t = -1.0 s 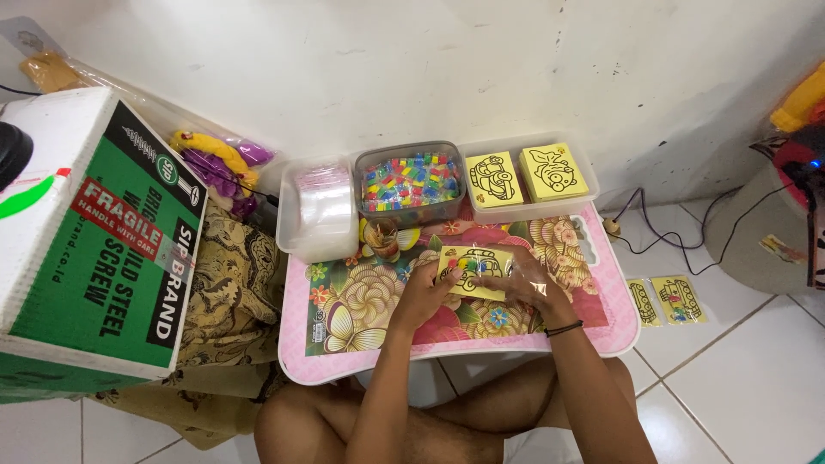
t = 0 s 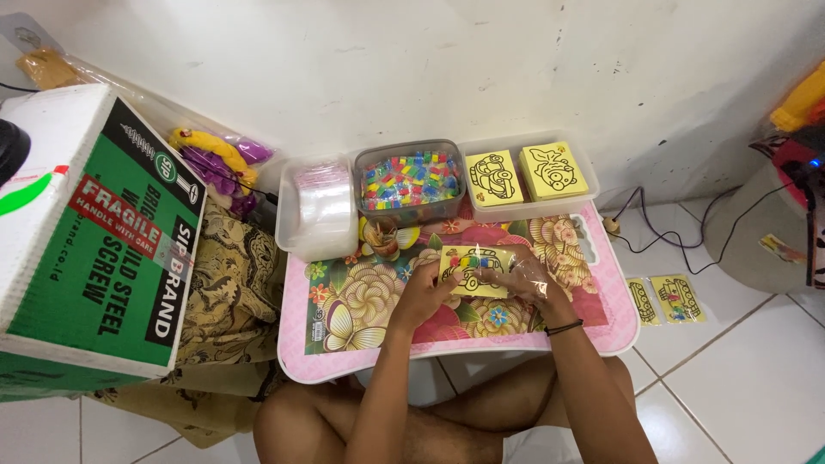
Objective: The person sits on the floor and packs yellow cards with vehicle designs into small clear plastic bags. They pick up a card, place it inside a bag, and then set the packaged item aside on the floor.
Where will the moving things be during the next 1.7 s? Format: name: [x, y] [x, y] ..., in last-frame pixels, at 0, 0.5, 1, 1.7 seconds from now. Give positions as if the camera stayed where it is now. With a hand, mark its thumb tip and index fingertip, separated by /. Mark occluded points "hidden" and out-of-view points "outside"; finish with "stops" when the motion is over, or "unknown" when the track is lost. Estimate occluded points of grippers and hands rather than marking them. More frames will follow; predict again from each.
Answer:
left hand: [460, 278]/[463, 278] [459, 273]/[464, 280] [453, 266]/[455, 281] [449, 262]/[453, 276]

